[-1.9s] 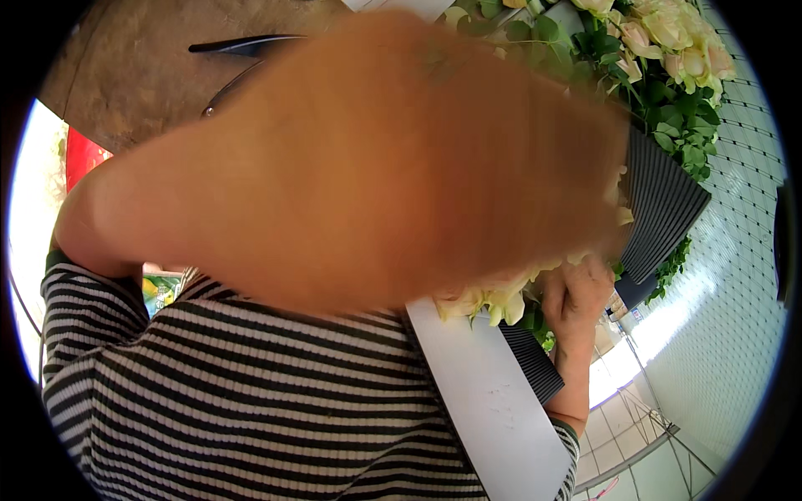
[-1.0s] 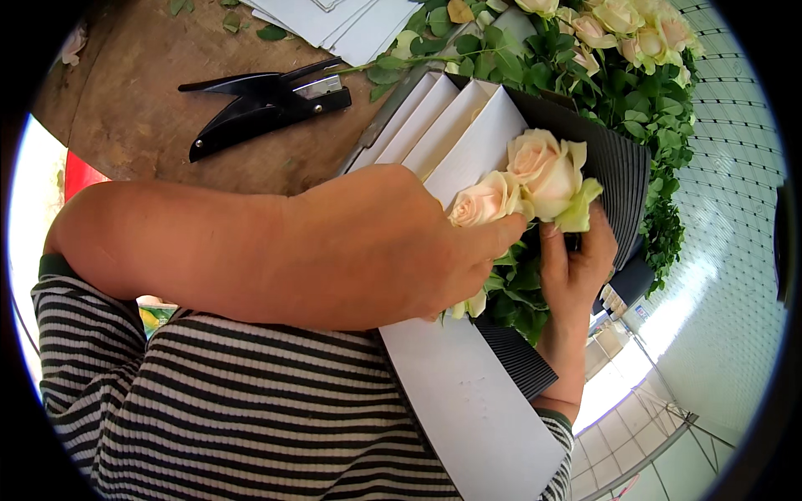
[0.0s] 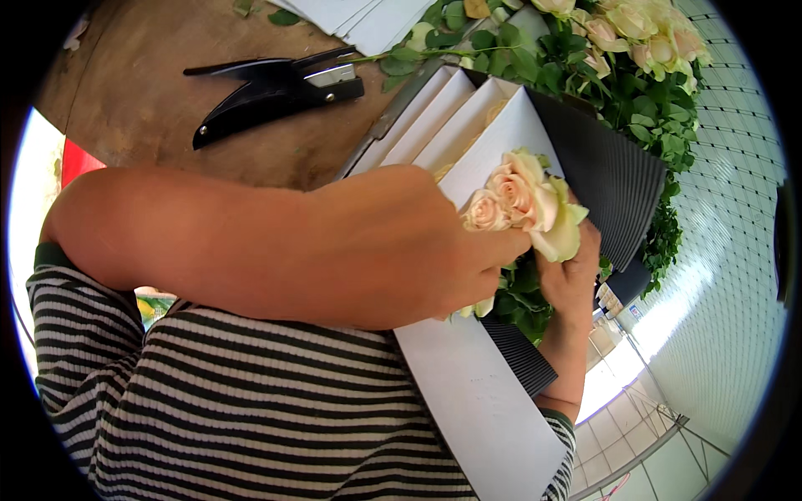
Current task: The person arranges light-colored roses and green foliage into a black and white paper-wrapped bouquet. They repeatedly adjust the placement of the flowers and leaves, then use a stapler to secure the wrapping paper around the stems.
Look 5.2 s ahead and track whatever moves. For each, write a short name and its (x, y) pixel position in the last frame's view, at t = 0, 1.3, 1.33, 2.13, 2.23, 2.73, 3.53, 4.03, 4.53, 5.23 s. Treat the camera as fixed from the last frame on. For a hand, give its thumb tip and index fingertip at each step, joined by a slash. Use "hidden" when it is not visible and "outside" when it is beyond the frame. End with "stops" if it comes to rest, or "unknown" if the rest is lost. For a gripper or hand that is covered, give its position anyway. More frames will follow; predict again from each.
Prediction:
rose bouquet in black paper wrap: (549, 225) (549, 225) (549, 225) (549, 225) (549, 225) (549, 225) (549, 225) (549, 225) (512, 236) (509, 236)
white paper divider strip: (476, 401) (476, 401) (476, 401) (476, 401) (476, 401) (476, 401) (505, 231) (533, 235) (485, 245) (469, 163)
pale peach rose: (533, 200) hidden hidden (507, 164) (507, 164) (507, 164) hidden hidden hidden hidden
pale peach rose: hidden (616, 174) (563, 184) (553, 162) (542, 151) (542, 145) hidden hidden hidden hidden
left hand: (421, 290)/(450, 261) (418, 283)/(508, 206) (410, 279)/(496, 202) (422, 288)/(506, 216) (425, 289)/(509, 216) (423, 274)/(511, 215) (476, 201)/(506, 184) (453, 279)/(528, 218) (449, 296)/(516, 223) (444, 298)/(498, 241)
right hand: (532, 226)/(540, 182) (687, 348)/(694, 332) (663, 335)/(669, 318) (562, 211)/(578, 182) (557, 202)/(571, 167) (554, 182)/(571, 150) (548, 227)/(525, 237) (535, 198)/(550, 190) (548, 224)/(556, 208) (554, 229)/(562, 202)

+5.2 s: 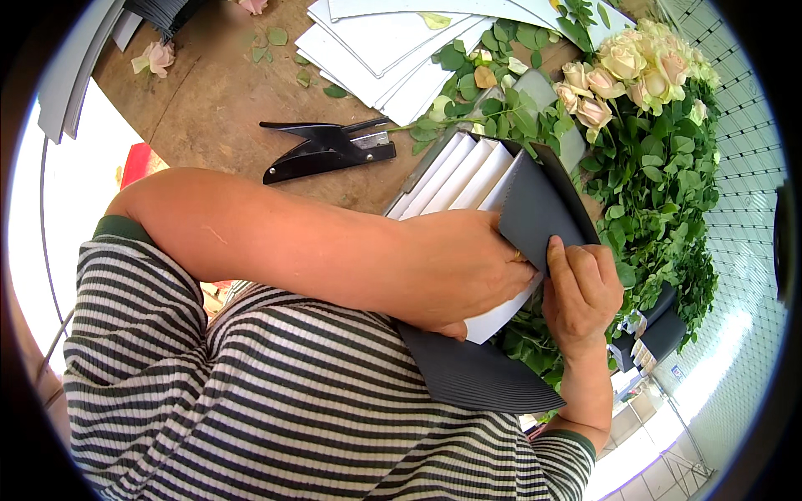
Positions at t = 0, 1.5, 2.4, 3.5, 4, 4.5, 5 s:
black plier stapler: (328, 149) (328, 149) (328, 149) (383, 148) (452, 182) (449, 178) (447, 110)
rose bouquet in black paper wrap: (508, 269) (510, 268) (510, 263) (498, 249) (502, 259) (506, 259) (497, 252)
white paper divider strip: (470, 207) (437, 262) (430, 264) (424, 225) (429, 242) (432, 246) (427, 217)
left hand: (452, 324)/(501, 277) (506, 205)/(479, 206) (506, 218)/(501, 206) (310, 174)/(368, 123) (381, 188)/(421, 150) (375, 188)/(411, 139) (388, 58)/(476, 71)
right hand: (552, 266)/(553, 238) (505, 269)/(527, 275) (538, 226)/(553, 224) (570, 169)/(578, 157) (562, 169)/(570, 160) (573, 177)/(580, 160) (575, 189)/(575, 172)

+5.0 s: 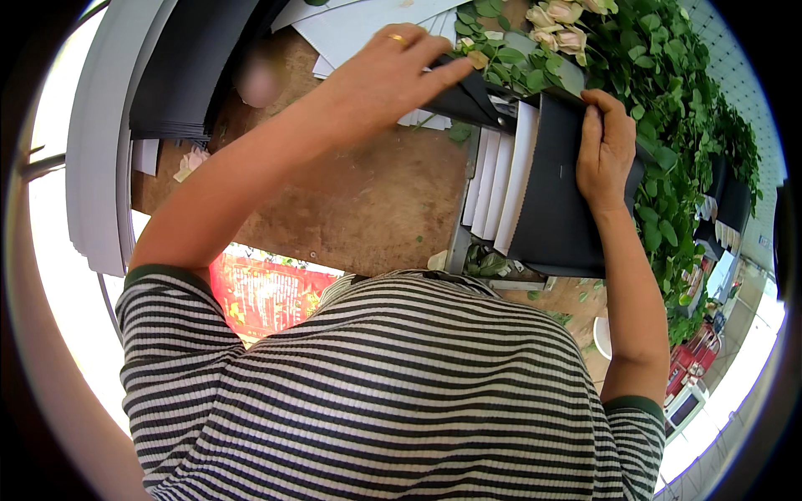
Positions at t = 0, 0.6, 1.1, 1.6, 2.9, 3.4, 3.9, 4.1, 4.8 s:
black plier stapler: (466, 98) (473, 92) (434, 241) (442, 226) (655, 213) (644, 209) (629, 203) (665, 217) (411, 158)
rose bouquet in black paper wrap: (561, 188) (555, 188) (545, 196) (557, 195) (595, 196) (597, 196) (596, 201) (600, 201) (593, 198)
white paper divider strip: (499, 182) (495, 182) (498, 179) (498, 176) hidden hidden hidden hidden (531, 190)
left hand: (399, 81)/(469, 58) (436, 83)/(444, 58) (395, 221)/(433, 198) (402, 217)/(418, 193) (575, 243)/(597, 182) (577, 250)/(601, 179) (577, 253)/(603, 181) (577, 251)/(607, 182) (423, 177)/(398, 133)
right hand: (590, 107)/(583, 94) (590, 101)/(585, 88) (595, 94)/(587, 82) (582, 91)/(581, 79) (645, 237)/(645, 202) (637, 228)/(633, 194) (622, 225)/(624, 200) (661, 225)/(663, 197) (579, 264)/(589, 264)

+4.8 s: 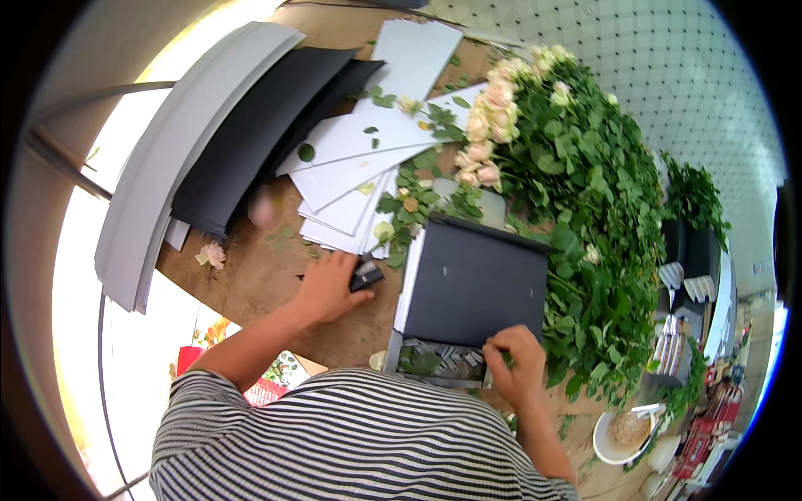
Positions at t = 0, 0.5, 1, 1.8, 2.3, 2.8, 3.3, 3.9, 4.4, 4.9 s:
black plier stapler: (358, 276) (342, 285) stops
rose bouquet in black paper wrap: (476, 286) (481, 289) (496, 291) (555, 179) (424, 40) (404, 69) stops
white paper divider strip: (410, 278) (415, 276) (429, 266) (433, 174) (393, 90) stops
black corrugated paper sheet: (251, 132) (251, 132) (251, 132) (251, 132) (251, 132) (251, 132) (266, 135) (237, 140) (520, 320) (522, 255)
left hand: (370, 292)/(354, 259) (405, 312)/(395, 322) (418, 318)/(418, 295) (426, 235)/(456, 152) (401, 99)/(400, 88) (391, 136)/(393, 132) (243, 210)/(224, 181) (191, 208)/(182, 202) (300, 152)/(383, 151) (432, 280)/(429, 255)
right hand: (487, 347)/(495, 344) (537, 357)/(536, 356) (565, 343)/(538, 319) (670, 295)/(665, 265) (500, 12)/(513, 23) (489, 158)/(484, 141) (476, 212)/(464, 185) (282, 163)/(280, 117) (608, 319)/(595, 280) (559, 309)/(562, 285)

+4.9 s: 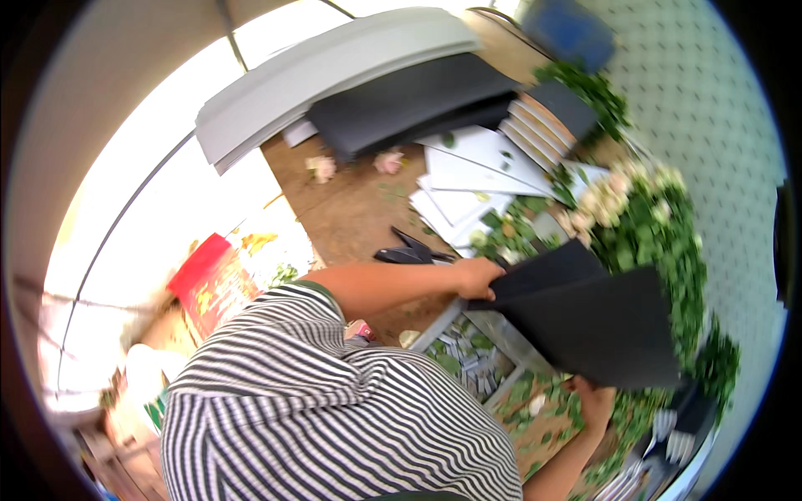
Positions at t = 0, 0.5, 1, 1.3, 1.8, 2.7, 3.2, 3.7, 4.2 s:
black corrugated paper sheet: (570, 319) (555, 322) (541, 307) (556, 284) (556, 284) (526, 356) (509, 359) (515, 349) (525, 347)
white paper divider strip: (332, 65) (319, 66) (340, 58) (392, 55) (656, 263) (548, 282) (539, 284) (581, 259) (572, 209)
left hand: (493, 298)/(499, 279) (269, 145)/(248, 102) (230, 90)/(237, 83) (339, 131)/(368, 82) (613, 289)/(641, 244) (475, 343)/(480, 322) (460, 331)/(455, 305) (522, 317)/(539, 301) (518, 318)/(522, 302)
right hand: (576, 379)/(588, 360) (550, 386)/(558, 367) (578, 376)/(587, 358) (652, 319)/(663, 287) (691, 277)/(686, 260) (500, 354)/(501, 354) (482, 356)/(499, 329) (495, 360)/(493, 340) (661, 282)/(667, 278)

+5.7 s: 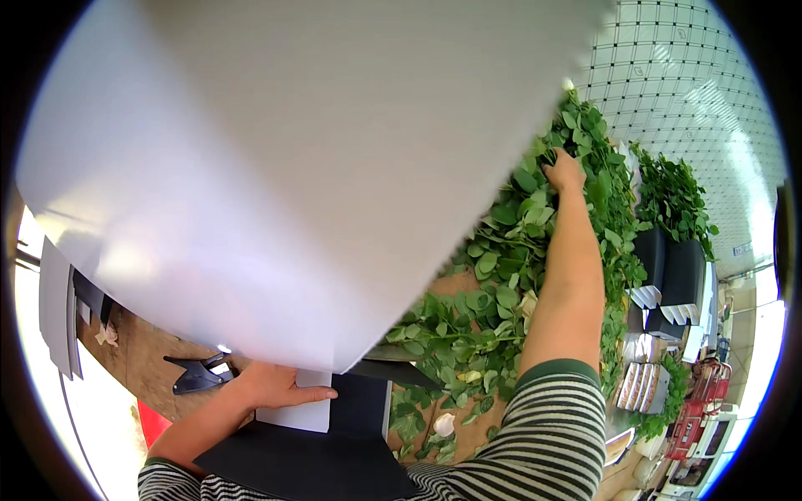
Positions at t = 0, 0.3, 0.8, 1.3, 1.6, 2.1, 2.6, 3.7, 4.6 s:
white paper divider strip: (288, 213) (300, 222) (364, 253) (367, 287) (360, 300) stops
bunch of pale roses with leaves: hidden (561, 159) (718, 312) (341, 361) (307, 374) (308, 372) (311, 387) (309, 404) (321, 411)
left hand: (332, 398)/(324, 355) (331, 396)/(325, 347) (335, 370)/(335, 342) (294, 438)/(310, 436) (288, 426)/(289, 429) (290, 423)/(295, 413) (280, 426)/(295, 414) (280, 426)/(294, 398) (288, 430)/(294, 380)
right hand: (547, 168)/(557, 152) (587, 190)/(592, 156) (695, 348)/(703, 325) (413, 406)/(414, 369) (337, 420)/(327, 406) (329, 428)/(315, 420) (322, 402)/(315, 390) (329, 386)/(305, 372) (455, 177)/(460, 165)

